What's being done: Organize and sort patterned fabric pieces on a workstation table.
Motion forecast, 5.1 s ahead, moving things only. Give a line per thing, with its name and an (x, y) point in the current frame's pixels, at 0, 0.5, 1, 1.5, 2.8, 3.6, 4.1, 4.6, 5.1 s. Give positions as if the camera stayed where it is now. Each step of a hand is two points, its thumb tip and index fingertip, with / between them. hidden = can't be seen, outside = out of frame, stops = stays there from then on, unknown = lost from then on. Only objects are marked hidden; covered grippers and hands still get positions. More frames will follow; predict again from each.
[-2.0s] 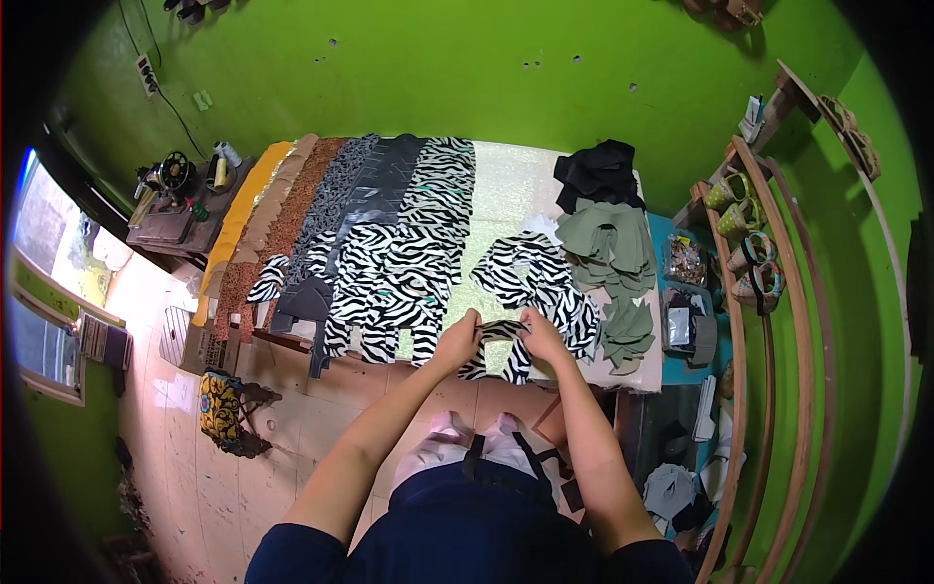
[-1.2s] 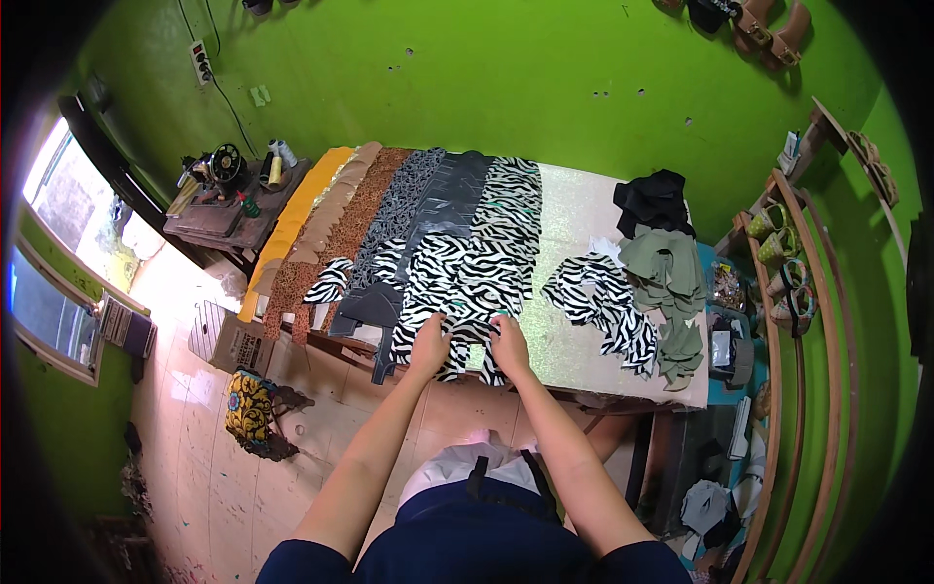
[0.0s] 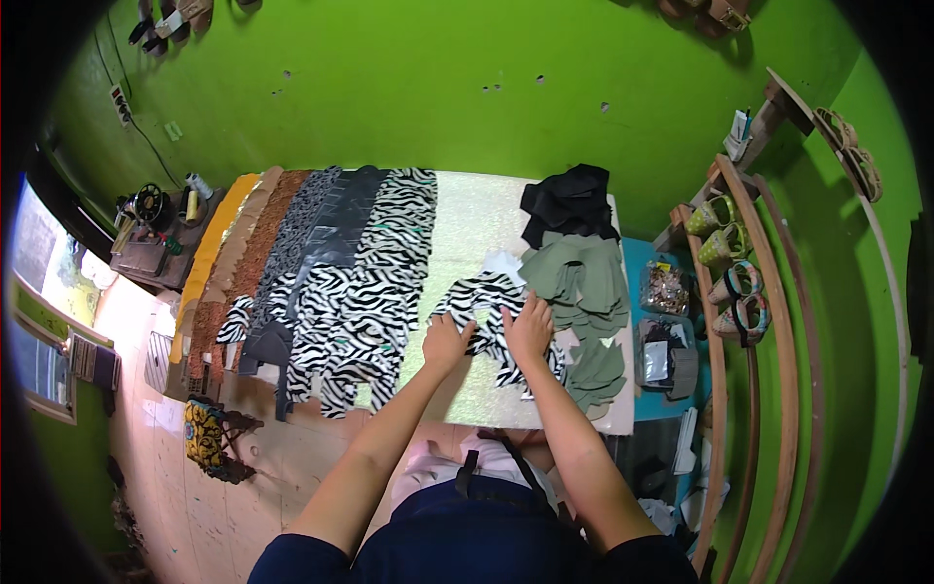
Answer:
zebra-print U-shaped fabric piece: (486, 291) (490, 290) (469, 326) (475, 360) (471, 364) hidden hidden hidden hidden
zebra-print U-shaped fabric piece: hidden hidden hidden (533, 355) (526, 342) (471, 364) (465, 366) (470, 365) (422, 353)
left hand: (473, 327)/(451, 322) (471, 320)/(446, 305) (447, 343)/(439, 337) (445, 389)/(436, 382) (510, 349)/(503, 329) (452, 368)/(447, 367) (450, 375)/(440, 372) (447, 371)/(452, 353) (403, 365)/(399, 349)
right hand: (505, 312)/(533, 294) (504, 319)/(525, 304) (495, 339)/(509, 326) (492, 392)/(498, 385) (546, 334)/(541, 326) (487, 370)/(494, 361) (481, 376)/(491, 367) (485, 374)/(491, 359) (443, 361)/(449, 342)

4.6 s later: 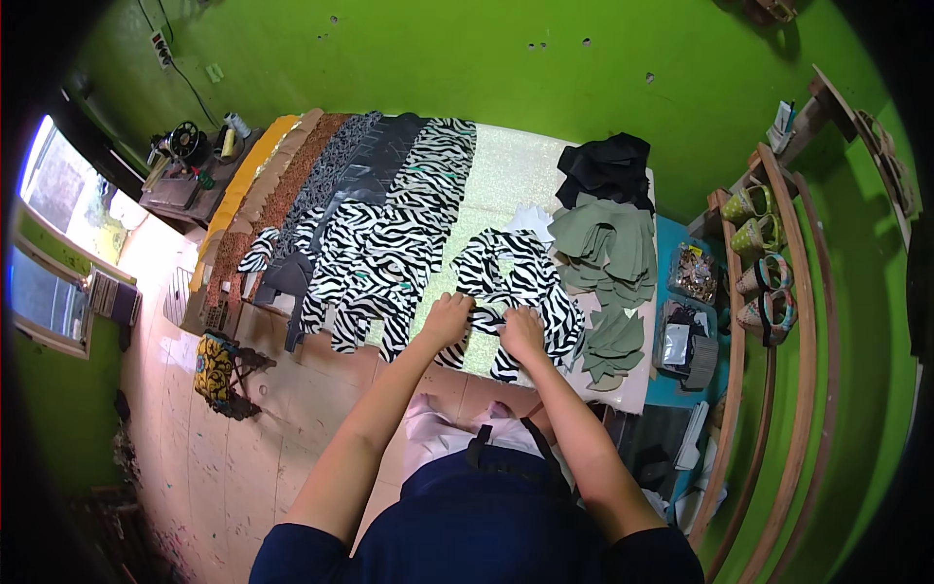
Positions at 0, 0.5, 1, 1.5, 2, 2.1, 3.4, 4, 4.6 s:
zebra-print U-shaped fabric piece: (487, 318) (440, 298) (382, 303) (394, 302) (385, 303) stops
zebra-print U-shaped fabric piece: (505, 244) (505, 244) (505, 244) (505, 244) (505, 244) (505, 244) (491, 280) (484, 325) (466, 322)
left hand: (464, 322)/(471, 304) (419, 308)/(418, 291) (363, 310)/(359, 281) (378, 305)/(379, 287) (473, 279)/(465, 255) (487, 276)/(470, 245) (472, 292)/(469, 262) (464, 333)/(467, 306) (540, 340)/(543, 323)
right hand: (501, 330)/(510, 315) (461, 309)/(470, 291) (402, 313)/(414, 296) (412, 311)/(426, 296) (518, 267)/(548, 251) (518, 267)/(553, 247) (513, 286)/(522, 277) (512, 329)/(525, 318) (562, 324)/(571, 324)

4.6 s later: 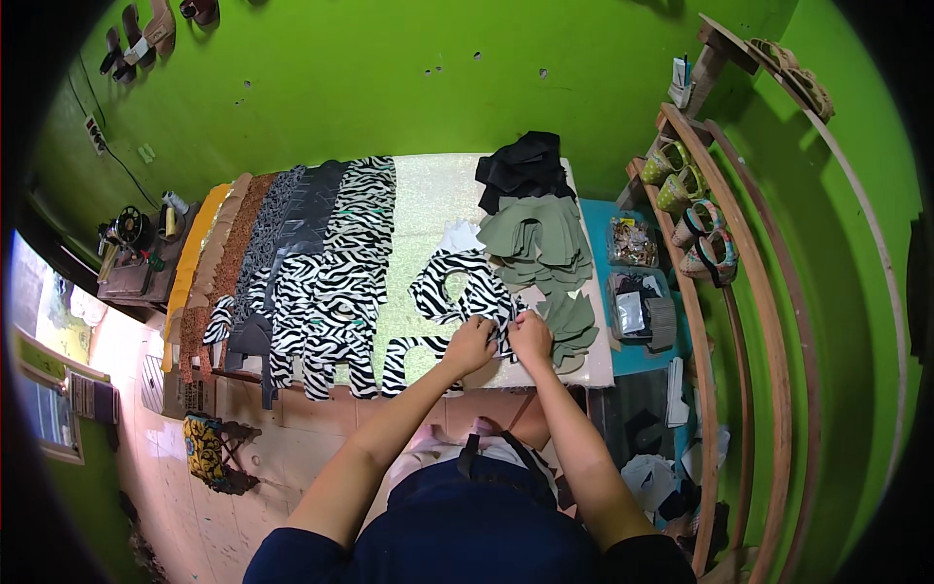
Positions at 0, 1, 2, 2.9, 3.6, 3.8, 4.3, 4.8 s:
zebra-print U-shaped fabric piece: (504, 314) (420, 339) (421, 315) (401, 169) (406, 161) stops
zebra-print U-shaped fabric piece: (455, 261) (455, 261) (455, 261) (455, 261) (455, 261) (455, 261) (456, 267) (433, 313)
left hand: (494, 343)/(493, 326) (406, 345)/(401, 330) (400, 324)/(394, 312) (382, 177)/(375, 166) (421, 246)/(419, 241) (443, 290)/(428, 269) (451, 305)/(427, 279) (419, 335)/(396, 312)
right hand: (512, 322)/(521, 321) (443, 340)/(454, 346) (442, 321)/(451, 309) (420, 173)/(423, 173) (451, 244)/(453, 234) (468, 282)/(480, 264) (474, 284)/(493, 269) (447, 326)/(467, 309)

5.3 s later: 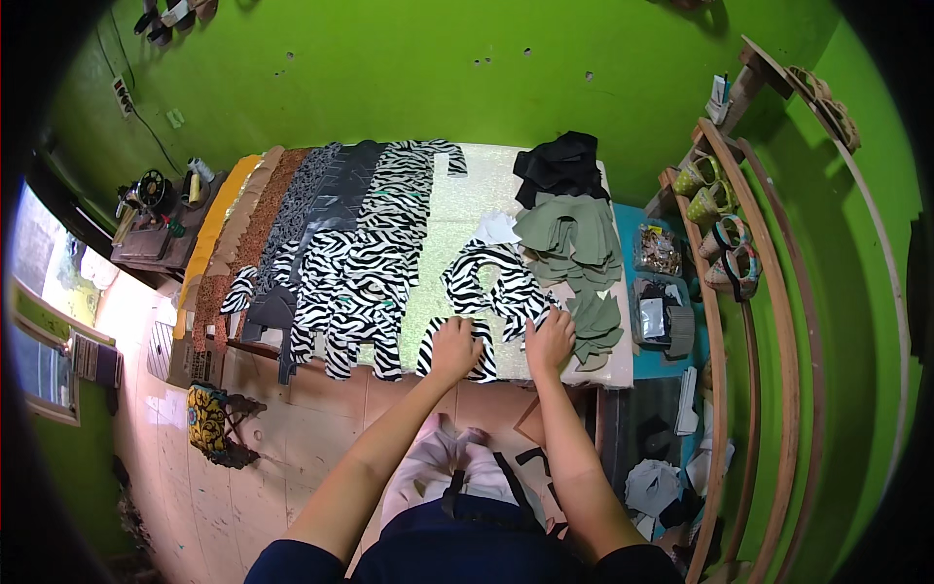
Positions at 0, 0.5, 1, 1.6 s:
zebra-print U-shaped fabric piece: (531, 305) (542, 320) (485, 321) (456, 326)
left hand: (479, 341)/(470, 323) (518, 343)/(515, 331) (473, 324)/(467, 321) (442, 332)/(430, 335)
right hand: (529, 320)/(551, 310) (551, 315)/(558, 317) (493, 327)/(488, 310) (480, 334)/(487, 337)

